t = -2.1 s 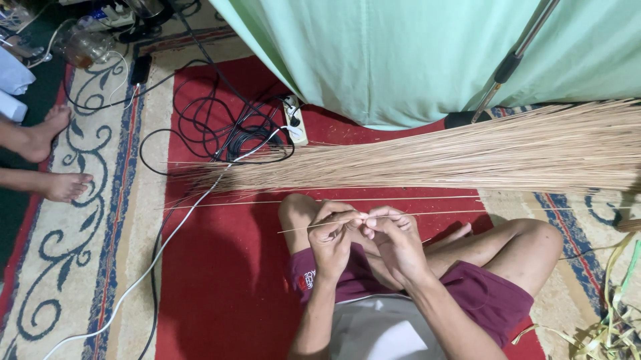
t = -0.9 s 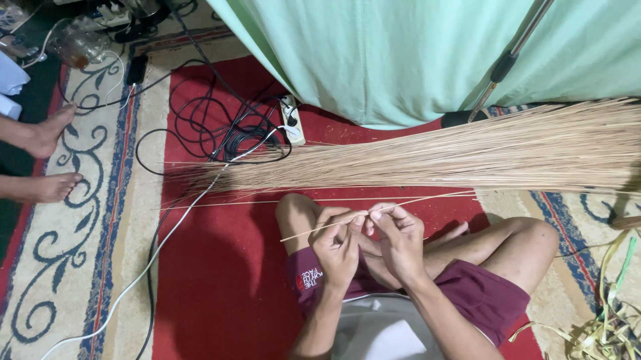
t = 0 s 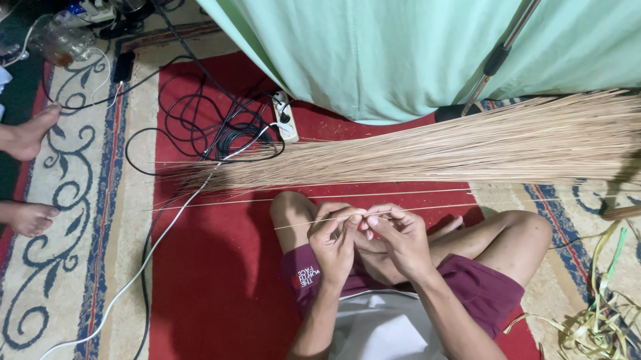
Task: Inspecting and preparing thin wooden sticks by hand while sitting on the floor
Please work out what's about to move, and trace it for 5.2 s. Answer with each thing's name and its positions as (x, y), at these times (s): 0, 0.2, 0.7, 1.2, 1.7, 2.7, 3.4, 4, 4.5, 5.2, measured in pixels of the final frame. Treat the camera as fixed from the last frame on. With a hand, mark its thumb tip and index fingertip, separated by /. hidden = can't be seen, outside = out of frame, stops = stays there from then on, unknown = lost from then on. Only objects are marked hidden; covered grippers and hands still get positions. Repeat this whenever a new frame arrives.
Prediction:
long thin wooden stick: (456, 205) (456, 205) (450, 197) (453, 206) (449, 204) (455, 205) (449, 182) (459, 209) (462, 210) (459, 215)
left hand: (358, 213)/(362, 213) (361, 215)/(366, 214) (364, 216)/(368, 216) (363, 215)/(367, 215) (353, 210)/(357, 209) (360, 206)/(363, 210) (371, 213)/(379, 215) (363, 210)/(370, 213) (366, 213)/(373, 216) (360, 212)/(363, 217)
right hand: (369, 220)/(365, 216) (369, 220)/(366, 214) (372, 218)/(369, 218) (374, 223)/(374, 224) (390, 224)/(388, 224) (382, 202)/(370, 213) (389, 198)/(376, 212) (375, 214)/(374, 213) (393, 208)/(378, 217) (376, 218)/(375, 213)

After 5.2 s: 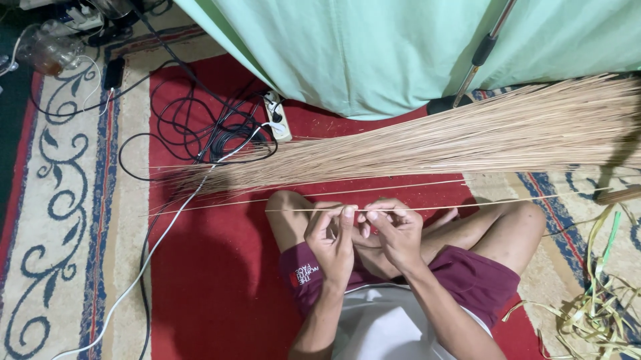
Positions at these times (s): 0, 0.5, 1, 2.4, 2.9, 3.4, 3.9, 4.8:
long thin wooden stick: (449, 206) (449, 200) (437, 198) (401, 190) (364, 195) (335, 203) (348, 199) (315, 199)
left hand: (350, 207)/(354, 212) (353, 208)/(361, 208) (340, 205)/(355, 204) (320, 199)/(344, 205) (319, 195)/(341, 203) (311, 199)/(335, 207) (312, 197)/(336, 203) (299, 199)/(324, 195)
right hand: (368, 213)/(367, 208) (375, 209)/(372, 208) (383, 196)/(366, 190) (411, 179)/(402, 168) (409, 183)/(408, 169) (419, 182)/(418, 166) (419, 186)/(421, 167) (449, 176)/(448, 159)

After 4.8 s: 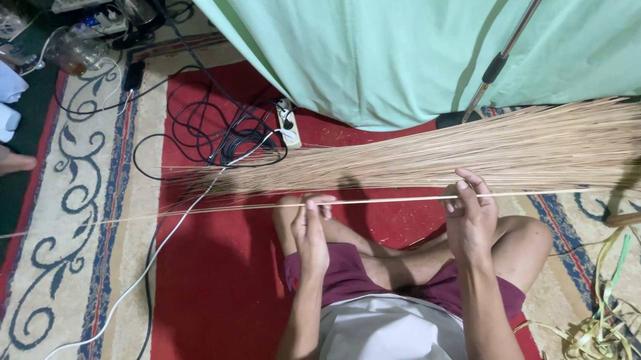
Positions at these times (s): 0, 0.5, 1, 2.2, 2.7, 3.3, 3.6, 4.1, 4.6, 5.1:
long thin wooden stick: (325, 203) (337, 210) (340, 215) (342, 215) (345, 217) (343, 218) (343, 213) (346, 212) (350, 214) (355, 215)
left hand: (310, 201)/(334, 199) (350, 206)/(372, 211) (358, 210)/(378, 215) (361, 207)/(381, 212) (367, 208)/(386, 211) (363, 208)/(384, 212) (351, 208)/(371, 209) (355, 205)/(375, 210) (375, 208)/(385, 212) (372, 209)/(383, 213)
right hand: (459, 186)/(458, 170) (386, 218)/(384, 225) (392, 217)/(387, 220) (406, 208)/(398, 221) (399, 211)/(397, 213) (397, 214)/(396, 216) (397, 218)/(396, 227) (429, 204)/(423, 199) (396, 216)/(392, 215) (406, 224)/(404, 200)

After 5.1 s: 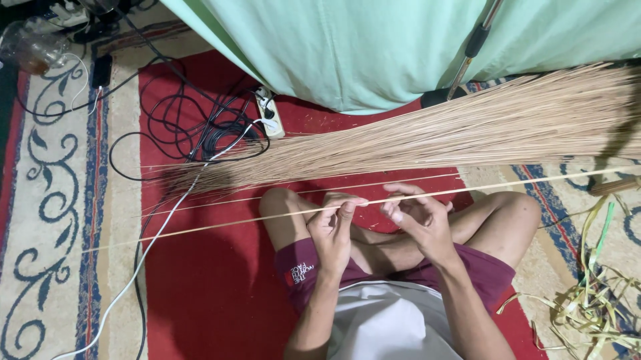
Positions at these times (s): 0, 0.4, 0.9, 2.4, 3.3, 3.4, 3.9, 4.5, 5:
long thin wooden stick: (335, 207) (329, 219) (331, 218) (334, 212) stops
left hand: (352, 201)/(364, 204) (363, 205)/(373, 209) (365, 207)/(373, 210) (354, 205)/(366, 208) (366, 205)/(367, 203) (369, 206)/(368, 203) (339, 194)/(327, 190) (367, 204)/(371, 206) (344, 206)/(366, 204)
right hand: (389, 212)/(386, 188) (400, 191)/(394, 204) (399, 195)/(394, 209) (391, 205)/(389, 198) (385, 209)/(383, 202) (388, 206)/(384, 201) (392, 208)/(388, 203) (383, 209)/(386, 201) (410, 188)/(402, 204)

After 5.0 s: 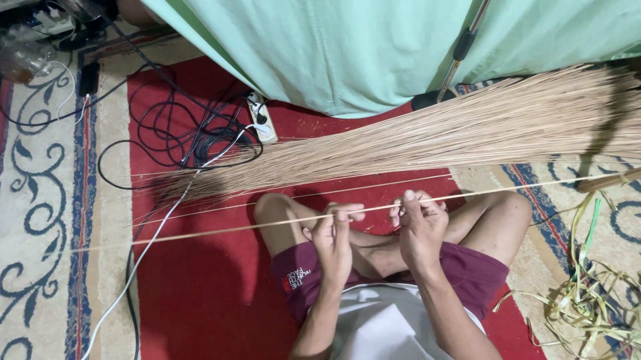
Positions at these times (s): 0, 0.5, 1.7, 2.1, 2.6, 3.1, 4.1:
left hand: (342, 210)/(363, 208) (353, 209)/(366, 201) (339, 202)/(355, 206) (368, 206)/(373, 206) (367, 207)/(372, 212) (360, 204)/(367, 209) (353, 198)/(358, 201)
right hand: (406, 190)/(398, 207) (405, 194)/(394, 205) (381, 214)/(378, 202) (383, 211)/(381, 206) (414, 195)/(399, 207) (417, 200)/(391, 202) (413, 198)/(405, 191)

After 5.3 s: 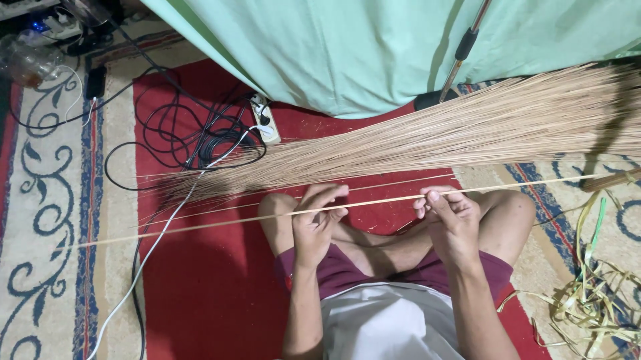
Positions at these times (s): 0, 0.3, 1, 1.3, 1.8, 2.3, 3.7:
long thin wooden stick: (320, 209) (319, 210) (320, 190) (321, 184) stops
left hand: (349, 208)/(346, 188) (343, 204)/(347, 209) (305, 187)/(317, 196) (312, 187)/(314, 188) (331, 187)/(334, 190) (310, 191)/(287, 165) (350, 201)/(324, 158)
right hand: (431, 192)/(424, 189) (427, 192)/(420, 190) (443, 188)/(436, 184) (450, 185)/(444, 181) (452, 187)/(446, 182) stops

